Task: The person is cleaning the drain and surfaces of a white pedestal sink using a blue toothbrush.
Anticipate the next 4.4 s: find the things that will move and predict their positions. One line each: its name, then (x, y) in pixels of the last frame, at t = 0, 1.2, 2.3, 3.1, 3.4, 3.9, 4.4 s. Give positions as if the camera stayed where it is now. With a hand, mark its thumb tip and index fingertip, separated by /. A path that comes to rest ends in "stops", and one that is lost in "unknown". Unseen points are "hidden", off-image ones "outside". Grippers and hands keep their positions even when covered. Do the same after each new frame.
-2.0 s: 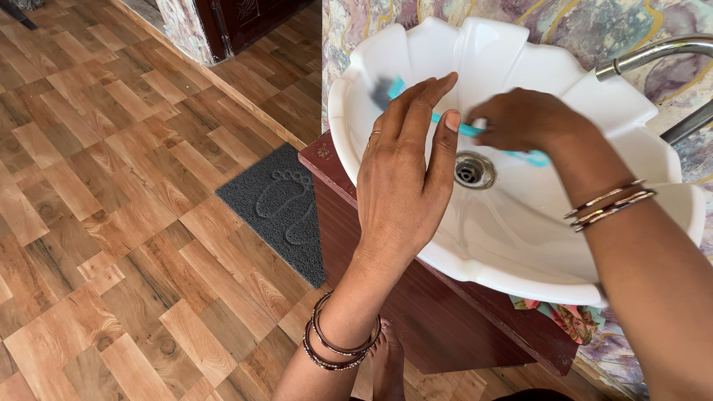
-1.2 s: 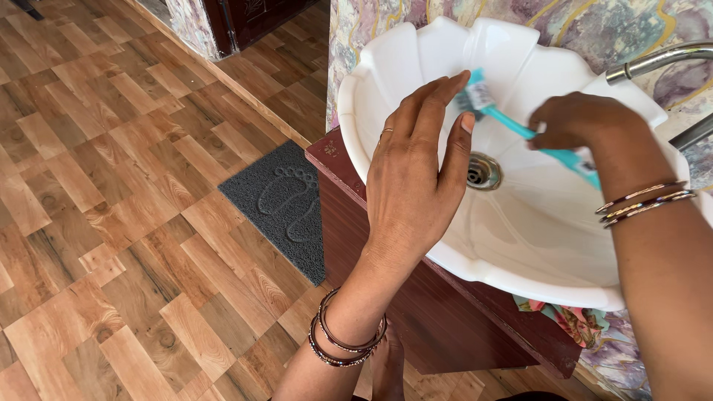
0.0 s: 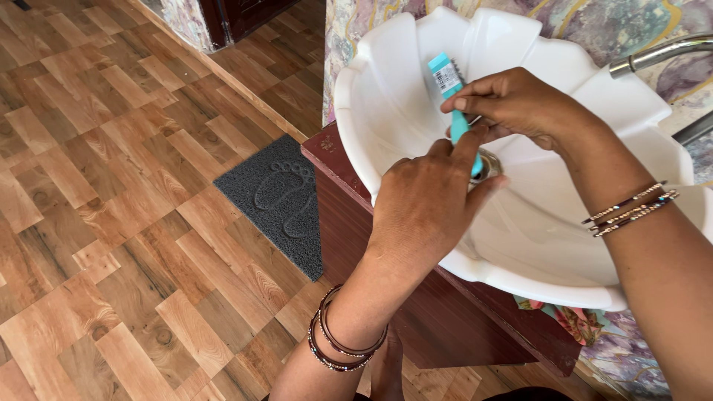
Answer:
turquoise scrub brush: (457, 115) (481, 102) (501, 116) (496, 119) (474, 144) (471, 148) (468, 147)
left hand: (492, 184)/(463, 144) (463, 153)/(462, 128) (463, 149)/(463, 101) (475, 152)/(464, 111) stops
right hand: (459, 103)/(448, 108) (464, 141)/(446, 131) (463, 133)/(463, 133) (487, 130)/(483, 121) (459, 137)/(451, 133) (471, 157)/(461, 146) (454, 149)/(434, 129)

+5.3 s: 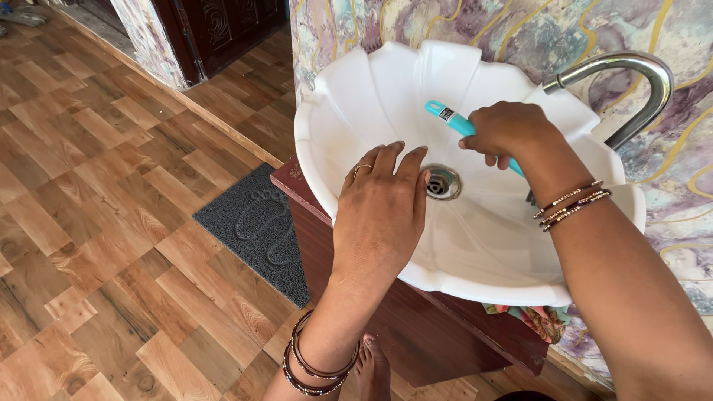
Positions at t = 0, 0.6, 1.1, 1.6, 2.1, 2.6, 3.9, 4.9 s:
turquoise scrub brush: (490, 145) (470, 165) (469, 163) (487, 130) (461, 137) (462, 131) (478, 110) (424, 112)
right hand: (463, 148)/(481, 153) (438, 141)/(459, 144) (438, 141)/(460, 148) (459, 133)/(479, 127) (440, 146)/(443, 132) (434, 144)/(434, 129) (459, 123)/(451, 122) (427, 140)/(417, 139)

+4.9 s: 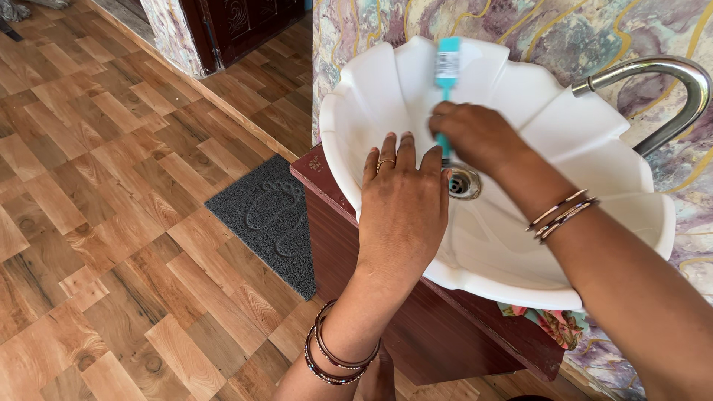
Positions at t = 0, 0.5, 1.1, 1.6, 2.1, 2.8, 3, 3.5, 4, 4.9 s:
turquoise scrub brush: (444, 109) (429, 121) (456, 102) (455, 108) (423, 131) (460, 138) (483, 125) (455, 129) (412, 137) (422, 149)
left hand: (445, 172)/(428, 150) (451, 185)/(427, 174) (450, 183)/(426, 186) (454, 185)/(429, 181) (422, 184)/(426, 131) (454, 187)/(431, 187) (454, 190)/(432, 194) (453, 190)/(433, 159) (467, 207)/(454, 169) (476, 211)/(468, 170)
right hand: (446, 137)/(436, 136) (443, 150)/(427, 141) (455, 120)/(442, 116) (451, 129)/(444, 127) (450, 117)/(440, 105) (454, 139)/(463, 150) (475, 134)/(484, 140) (449, 133)/(456, 132) (411, 147)/(415, 147) (418, 160)/(425, 153)

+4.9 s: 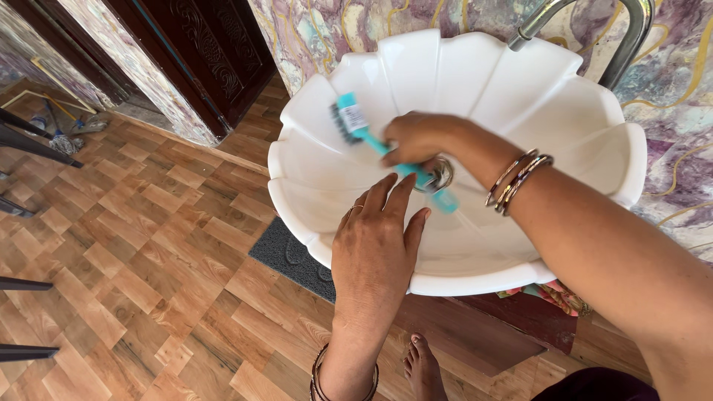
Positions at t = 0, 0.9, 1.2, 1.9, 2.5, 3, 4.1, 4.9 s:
turquoise scrub brush: (390, 154) (369, 141) (394, 148) (386, 148) (347, 157) (397, 158) (410, 166) (413, 128)
left hand: (425, 210)/(406, 175) (335, 170)/(324, 150) (341, 174)/(347, 165) (348, 156)/(340, 142) (318, 156)/(307, 144) (346, 148)/(342, 142) (349, 148)/(335, 144) (342, 153)/(330, 149)
right hand: (387, 167)/(397, 156) (374, 137)/(359, 129) (404, 144)/(390, 125) (370, 163)/(366, 149) (349, 164)/(336, 149) (383, 145)/(369, 130) (402, 163)/(390, 143) (396, 141)/(397, 119)

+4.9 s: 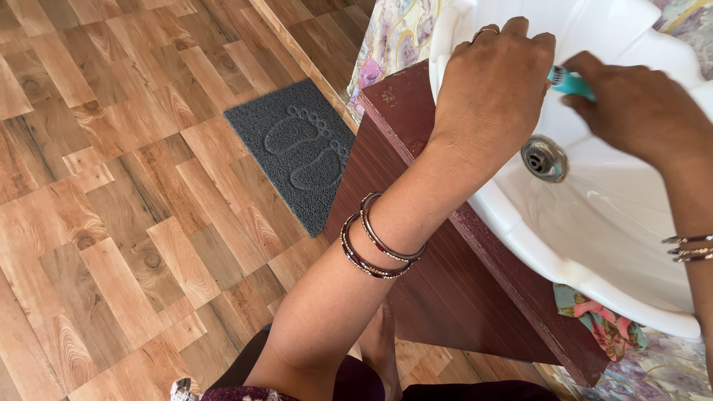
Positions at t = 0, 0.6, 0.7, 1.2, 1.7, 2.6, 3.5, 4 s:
turquoise scrub brush: (599, 98) (567, 98) (541, 128) (561, 112) (561, 104) (610, 111) (551, 155) (580, 148)
left hand: (532, 79)/(525, 65) (539, 74)/(531, 50) (522, 73)/(530, 49) (544, 67)/(534, 47) (546, 67)/(528, 60) (545, 66)/(528, 65) (544, 71)/(530, 58) (551, 74)/(543, 57)
right hand: (569, 101)/(583, 77) (558, 98)/(569, 75) (542, 117)/(553, 94) (549, 111)/(550, 80) (554, 104)/(561, 74) (584, 118)/(591, 96) (524, 136)/(523, 123) (551, 122)/(551, 106)

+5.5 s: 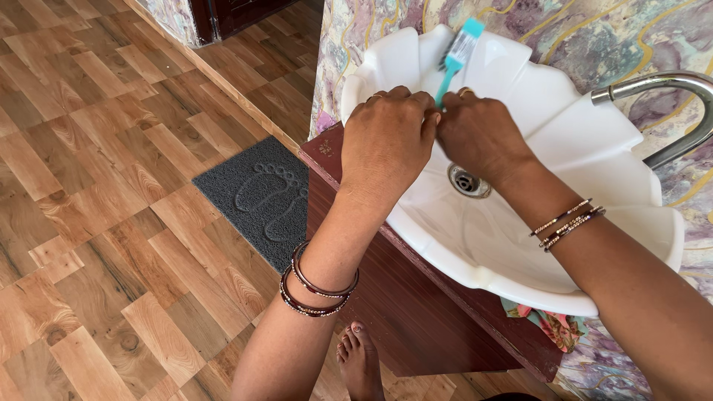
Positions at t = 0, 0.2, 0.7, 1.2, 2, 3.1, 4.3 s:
turquoise scrub brush: (442, 95) (474, 80) (480, 80) (515, 104) (491, 130) (446, 133) (454, 153)
left hand: (433, 116)/(422, 113) (434, 116)/(426, 104) (441, 135)/(427, 122) (439, 133)/(426, 121) (444, 138)/(426, 124) (404, 129)/(433, 108) (437, 125)/(426, 95)
right hand: (445, 128)/(451, 124) (479, 117)/(468, 102) (471, 114)/(473, 102) (493, 118)/(497, 118) (470, 143)/(476, 137) (447, 143)/(446, 118) (441, 143)/(444, 123)

